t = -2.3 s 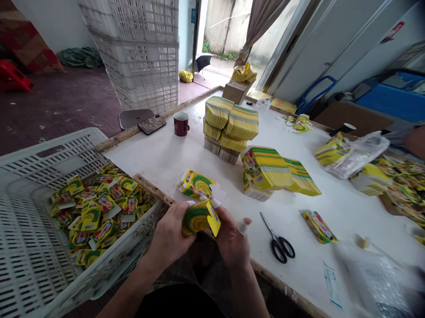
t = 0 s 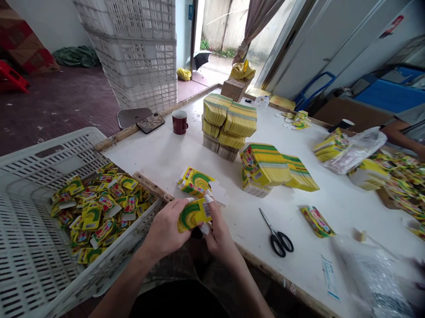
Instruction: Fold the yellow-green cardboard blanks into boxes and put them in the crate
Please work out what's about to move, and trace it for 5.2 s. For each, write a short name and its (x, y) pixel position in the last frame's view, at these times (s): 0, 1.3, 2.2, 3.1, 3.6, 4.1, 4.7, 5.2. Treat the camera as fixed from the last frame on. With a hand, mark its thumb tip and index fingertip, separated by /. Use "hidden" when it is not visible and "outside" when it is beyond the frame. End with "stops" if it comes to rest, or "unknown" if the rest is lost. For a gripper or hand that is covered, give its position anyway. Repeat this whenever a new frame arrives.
yellow-green cardboard box: (198, 181) (189, 208) (194, 209) (202, 221) (199, 223) (198, 220) (195, 219) (199, 219)
left hand: (192, 226)/(194, 204) (178, 204)/(184, 199) (199, 223)/(186, 196) (206, 232)/(198, 211) (198, 230)/(196, 210) (199, 231)/(199, 205) (191, 231)/(193, 207) (194, 229)/(194, 207)
right hand: (201, 224)/(206, 196) (192, 221)/(195, 206) (206, 231)/(204, 222) (217, 223)/(206, 212) (209, 216)/(196, 209) (195, 232)/(198, 203) (203, 228)/(197, 218) (204, 225)/(207, 200)

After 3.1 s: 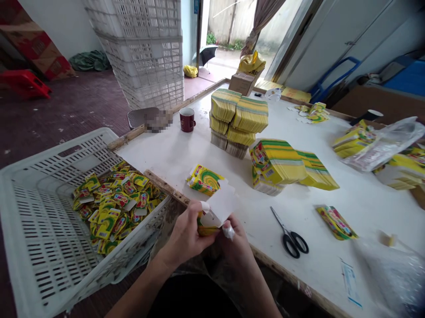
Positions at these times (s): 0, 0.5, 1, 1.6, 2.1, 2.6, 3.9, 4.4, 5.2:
yellow-green cardboard box: (206, 179) (206, 179) (206, 179) (206, 179) (206, 179) (206, 179) (195, 211) (200, 218) (207, 214)
left hand: (214, 230)/(207, 209) (206, 227)/(205, 207) (208, 228)/(207, 203) (200, 228)/(201, 205) (202, 226)/(202, 204) (199, 229)/(201, 205) (179, 203)/(188, 198) (206, 237)/(200, 200) (218, 230)/(200, 200)
right hand: (226, 221)/(214, 209) (217, 214)/(204, 206) (204, 229)/(206, 200) (212, 225)/(206, 215) (212, 223)/(215, 198) (216, 211)/(209, 200) (197, 220)/(200, 208) (210, 224)/(199, 221) (224, 205)/(216, 207)

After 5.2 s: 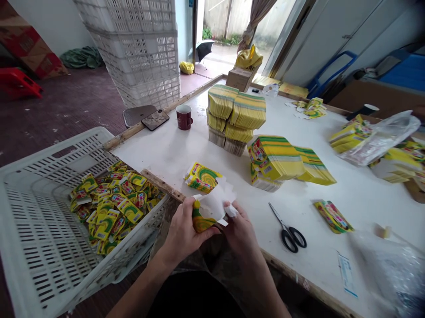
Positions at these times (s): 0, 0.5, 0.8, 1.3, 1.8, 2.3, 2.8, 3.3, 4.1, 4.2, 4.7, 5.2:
yellow-green cardboard box: (206, 213) (210, 216) (210, 221) (211, 220) (208, 214) (203, 217) (206, 212) (205, 213) (208, 230) (208, 229) (206, 233) (198, 224)
left hand: (217, 228)/(198, 199) (215, 225)/(205, 199) (212, 229)/(207, 212) (210, 227)/(209, 207) (201, 221)/(200, 199) (200, 226)/(202, 205) (205, 222)/(201, 200) (204, 224)/(200, 202) (214, 245)/(219, 230) (214, 244)/(219, 228) (214, 253)/(220, 226) (206, 240)/(206, 213)
right hand: (223, 203)/(215, 205) (224, 213)/(214, 205) (209, 213)/(207, 209) (211, 210)/(206, 197) (215, 217)/(215, 194) (211, 232)/(204, 221) (214, 218)/(219, 192) (213, 218)/(211, 195) (212, 222)/(207, 210) (212, 223)/(204, 212) (217, 227)/(211, 232) (205, 223)/(203, 219)

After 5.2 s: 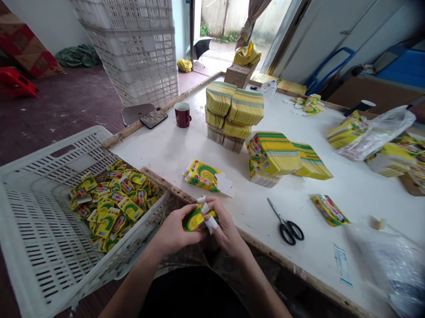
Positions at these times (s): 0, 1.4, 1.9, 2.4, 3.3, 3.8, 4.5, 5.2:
yellow-green cardboard box: (203, 175) (179, 207) (196, 206) (196, 198) (201, 205) (206, 208) (210, 207) (212, 206)
left hand: (206, 233)/(206, 208) (166, 203)/(187, 200) (171, 195)/(193, 192) (187, 193)/(194, 196) (172, 201)/(183, 178) (213, 224)/(209, 200) (211, 219)/(203, 195) (217, 220)/(202, 190)
right hand: (205, 216)/(203, 213) (181, 236)/(194, 217) (194, 223)/(202, 206) (202, 211)/(204, 204) (228, 204)/(214, 202) (227, 205)/(216, 204) (228, 200)/(242, 185) (237, 204)/(210, 202)

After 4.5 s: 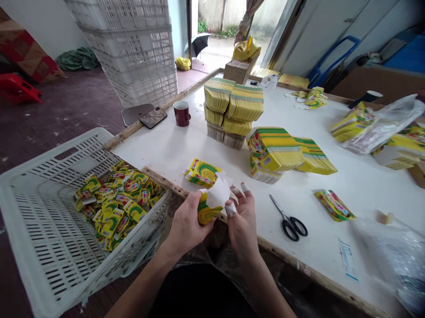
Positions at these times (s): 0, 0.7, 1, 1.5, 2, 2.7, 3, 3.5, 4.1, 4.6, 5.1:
yellow-green cardboard box: (210, 205) (212, 205) (214, 210) (212, 209) (206, 208) (213, 205) (213, 208) (202, 214) (202, 213) (202, 209) hidden
left hand: (212, 218)/(203, 193) (217, 218)/(201, 189) (215, 218)/(210, 196) (210, 217)/(209, 200) (204, 217)/(202, 196) (205, 215)/(206, 196) (205, 218)/(209, 197) (203, 228)/(204, 205) (205, 227)/(204, 204) (201, 222)/(203, 199) (154, 190)/(169, 183)
right hand: (228, 198)/(242, 182) (237, 201)/(210, 200) (221, 212)/(212, 200) (210, 216)/(206, 196) (211, 218)/(215, 190) (225, 198)/(219, 189) (224, 194)/(215, 191) (208, 221)/(204, 215) (204, 228)/(207, 216) (202, 218)/(209, 191) (220, 186)/(215, 175)

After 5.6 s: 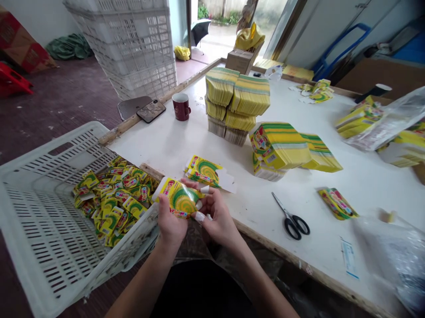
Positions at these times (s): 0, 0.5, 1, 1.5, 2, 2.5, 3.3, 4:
yellow-green cardboard box: (179, 197) (198, 199) (200, 193) (202, 193) (207, 207) (198, 200) (214, 207) (210, 202)
left hand: (161, 192)/(183, 183) (182, 193)/(199, 188) (189, 196)/(196, 193) (192, 194)/(197, 189) (184, 190)/(187, 181) (191, 205)/(177, 176) (217, 220)/(207, 198) (204, 208)/(202, 195)
right hand: (193, 213)/(200, 191) (198, 216)/(203, 196) (206, 212)/(205, 199) (208, 208)/(208, 205) (215, 209)/(207, 211) (220, 206)/(208, 204) (225, 197)/(220, 198) (219, 202)/(215, 202)

